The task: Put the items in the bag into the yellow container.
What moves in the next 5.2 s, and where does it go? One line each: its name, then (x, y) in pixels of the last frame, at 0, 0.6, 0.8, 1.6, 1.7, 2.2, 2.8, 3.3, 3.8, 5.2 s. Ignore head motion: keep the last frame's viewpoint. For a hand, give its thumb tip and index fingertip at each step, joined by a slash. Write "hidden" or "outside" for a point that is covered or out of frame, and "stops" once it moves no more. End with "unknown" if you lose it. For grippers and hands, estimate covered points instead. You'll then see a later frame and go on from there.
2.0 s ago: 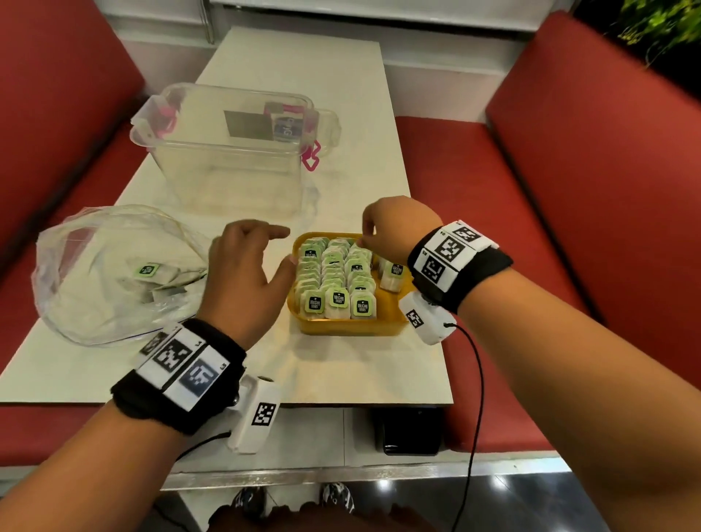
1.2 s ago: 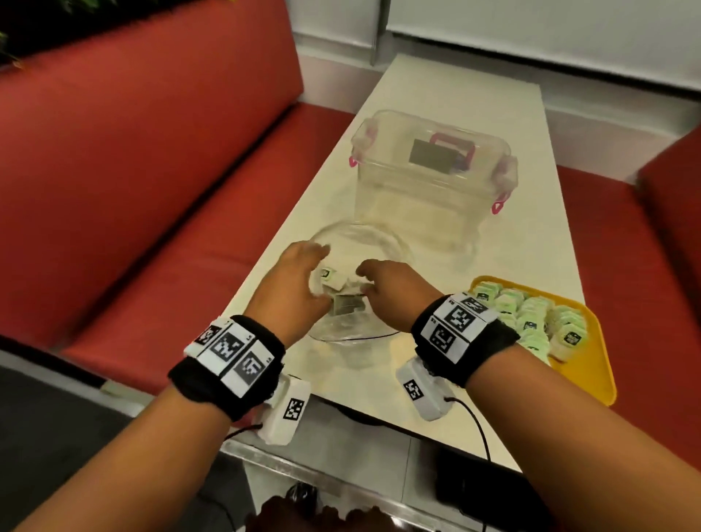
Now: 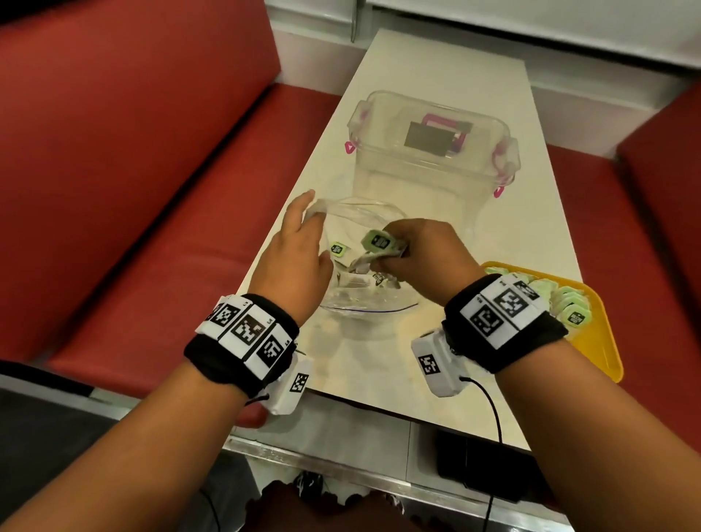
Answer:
clear plastic zip bag: (364, 258) (338, 254) stops
green-tagged tea bag: (379, 243) (560, 239) (588, 264) (594, 291) (593, 294) (614, 305) (660, 317) (641, 344) (643, 352) (643, 352)
green-tagged tea bag: hidden hidden hidden (489, 292) (488, 295) (490, 289) (506, 294) (513, 302) (513, 308) (544, 301)
left hand: (323, 254)/(329, 215) (472, 206)/(477, 230) (498, 223)/(532, 269) (512, 297)/(511, 288) (509, 299)/(507, 294) (519, 291)/(519, 285) (530, 295)/(527, 293) (539, 301)/(534, 298) (537, 307)/(533, 301) (534, 294)/(530, 300)
right hand: (372, 263)/(381, 251) (484, 264)/(484, 252) (504, 284)/(504, 271) (519, 274)/(520, 285) (522, 281)/(522, 280) (540, 284)/(540, 281) (589, 287)/(586, 286) (591, 320)/(590, 317) (598, 305)/(597, 306) (543, 301)/(548, 294)

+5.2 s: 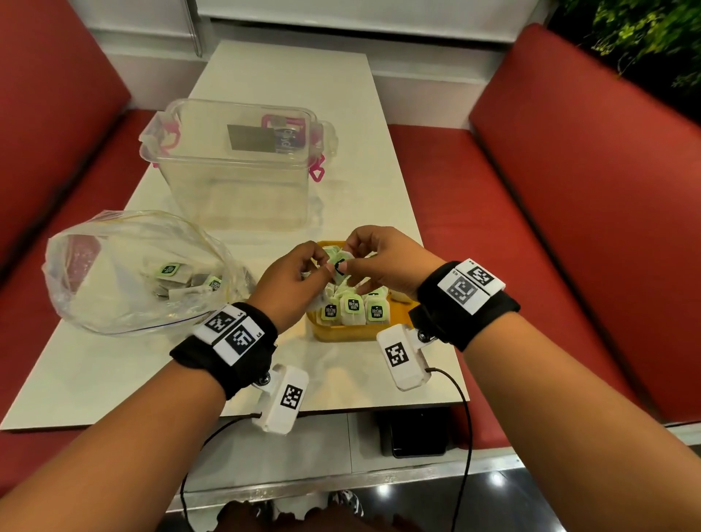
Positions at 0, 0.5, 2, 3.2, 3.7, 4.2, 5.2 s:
green-tagged tea bag: (341, 267) (359, 260) (374, 271) (342, 257) (407, 286) (409, 300) (411, 302)
green-tagged tea bag: hidden hidden (329, 305) (319, 283) (319, 285) (324, 288) (358, 276)
left hand: (331, 262)/(328, 269) (367, 279)/(362, 275) (347, 262)/(344, 282) (319, 243)/(325, 254) (305, 267)/(323, 261) (327, 275)/(331, 264) (354, 289)/(347, 279)
right hand: (340, 267)/(343, 259) (367, 251)/(369, 248) (369, 266)/(377, 265) (361, 256)/(351, 250) (409, 271)/(415, 267) (413, 288)/(414, 284) (373, 264)/(370, 261)

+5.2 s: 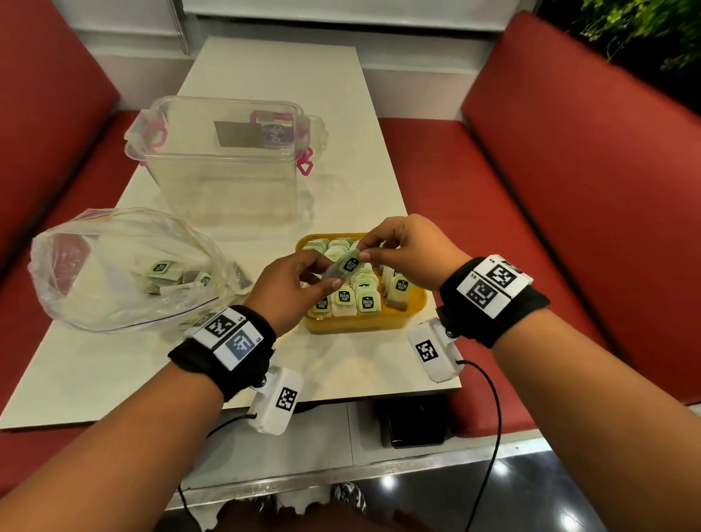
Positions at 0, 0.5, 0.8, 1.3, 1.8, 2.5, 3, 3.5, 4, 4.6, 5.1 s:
clear plastic zip bag: (134, 269) (134, 269) (134, 269) (134, 269) (134, 269) (134, 269) (165, 282) (183, 288) (189, 283) (159, 279) (159, 279)
green-tagged tea bag: (345, 267) (349, 260) (351, 263) (404, 296) stops
green-tagged tea bag: hidden hidden hidden hidden hidden hidden hidden hidden hidden (192, 207) (272, 220)
green-tagged tea bag: hidden hidden hidden hidden hidden hidden hidden hidden hidden (199, 262) (286, 237)
left hand: (342, 280)/(335, 270) (337, 270)/(341, 262) (336, 269)/(337, 264) (306, 281)/(294, 265) (307, 285)/(295, 268) (100, 228)/(89, 237) (132, 301)/(112, 248) (141, 318)/(138, 261) (140, 310)/(133, 254) (170, 215)/(168, 193) (274, 211)/(266, 220)
right hand: (360, 254)/(357, 251) (361, 243)/(353, 244) (361, 243)/(354, 243) (410, 280)/(409, 278) (406, 280)/(406, 280) (194, 258)/(195, 262) (200, 302)/(186, 285) (189, 329)/(186, 302) (180, 320)/(182, 315) (187, 238)/(218, 233) (276, 247)/(293, 227)

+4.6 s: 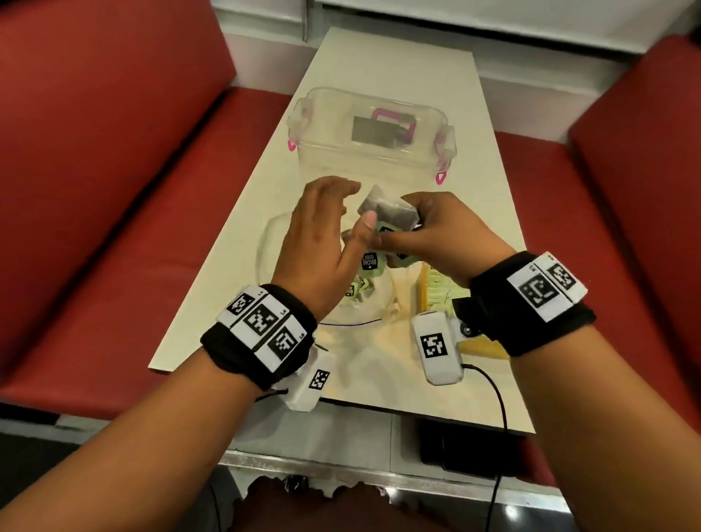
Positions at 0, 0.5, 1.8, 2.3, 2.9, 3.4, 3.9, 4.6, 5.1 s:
green-tagged tea bag: (389, 211) (456, 236) (497, 295) (516, 296) (532, 336) (538, 338) stops
green-tagged tea bag: (370, 261) (467, 254) (473, 320) (481, 317) (483, 323) (490, 320) (500, 294) (510, 314) (548, 312)
green-tagged tea bag: hidden hidden hidden hidden (455, 290) (454, 284) (438, 274) (451, 304) (453, 307)
left hand: (368, 214)/(360, 191) (451, 226)/(435, 232) (479, 292)/(472, 292) (484, 291)/(486, 296) (477, 291)/(481, 295) (480, 286)/(481, 287) (472, 270)/(457, 271) (479, 319)/(471, 314) (479, 316)/(475, 315)
right hand: (370, 238)/(389, 235) (445, 262)/(457, 242) (486, 291)/(489, 280) (509, 285)/(512, 281) (541, 327)/(538, 327) (509, 303)/(514, 307) (492, 292)/(496, 288) (492, 293)/(486, 287) (530, 300)/(530, 298)

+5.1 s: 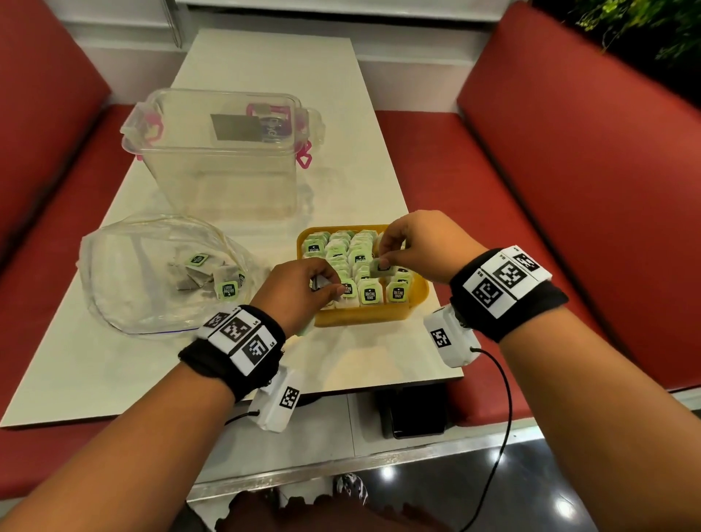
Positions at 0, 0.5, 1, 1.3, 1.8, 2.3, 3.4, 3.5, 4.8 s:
green-tagged tea bag: (382, 267) (399, 292) (394, 294) (394, 294) (394, 294) (394, 294) hidden hidden hidden
green-tagged tea bag: (322, 283) (318, 282) (316, 274) (337, 270) (346, 269) (347, 267) (393, 295) hidden hidden
green-tagged tea bag: hidden hidden (303, 321) (308, 316) (310, 311) (309, 318) (298, 318) (301, 316) (351, 276)
left hand: (341, 286)/(339, 286) (337, 283)/(335, 283) (326, 273)/(327, 268) (331, 266)/(332, 261) (345, 256)/(344, 253) (346, 280)/(339, 279) (312, 260)/(317, 269) (313, 255)/(317, 263) (345, 268)/(341, 269)
right hand: (382, 259)/(382, 257) (398, 279)/(401, 281) (386, 262)/(387, 265) (356, 274)/(339, 262) (352, 267)/(359, 267) (355, 251)/(357, 257) (372, 268)/(373, 269) (354, 271)/(360, 272) (336, 262)/(356, 264)

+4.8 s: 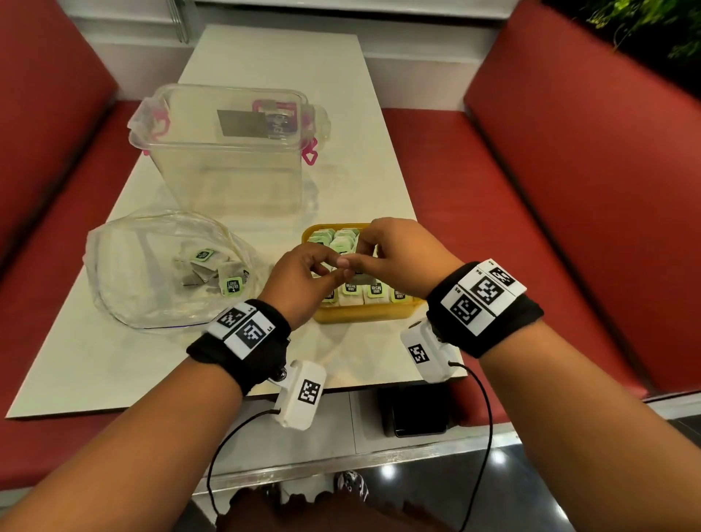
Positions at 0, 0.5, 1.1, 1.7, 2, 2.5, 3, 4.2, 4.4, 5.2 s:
clear plastic zip bag: (170, 271) (170, 271) (170, 271) (170, 271) (170, 271) (170, 271) (185, 266) (172, 254) (168, 255) (130, 261)
green-tagged tea bag: (356, 273) (373, 266) (403, 290) (400, 288) (400, 286) (400, 286) (400, 286) (400, 286) hidden hidden
bunch of tea bags: hidden hidden hidden hidden hidden hidden (203, 278) (173, 265) (156, 240) (286, 220)
left hand: (350, 265)/(345, 266) (378, 277)/(367, 272) (328, 268)/(313, 246) (318, 275)/(301, 248) (320, 248)/(316, 228) (141, 258)/(138, 255) (139, 268)/(138, 222) (123, 271)/(115, 218) (126, 263)/(114, 218) (289, 229)/(281, 206)
right hand: (341, 259)/(360, 261) (367, 252)/(374, 253) (396, 278)/(403, 277) (398, 284)/(405, 270) (377, 265)/(385, 256) (185, 271)/(186, 274) (209, 289)/(211, 294) (182, 272)/(181, 258) (157, 257)/(164, 238) (287, 208)/(286, 223)

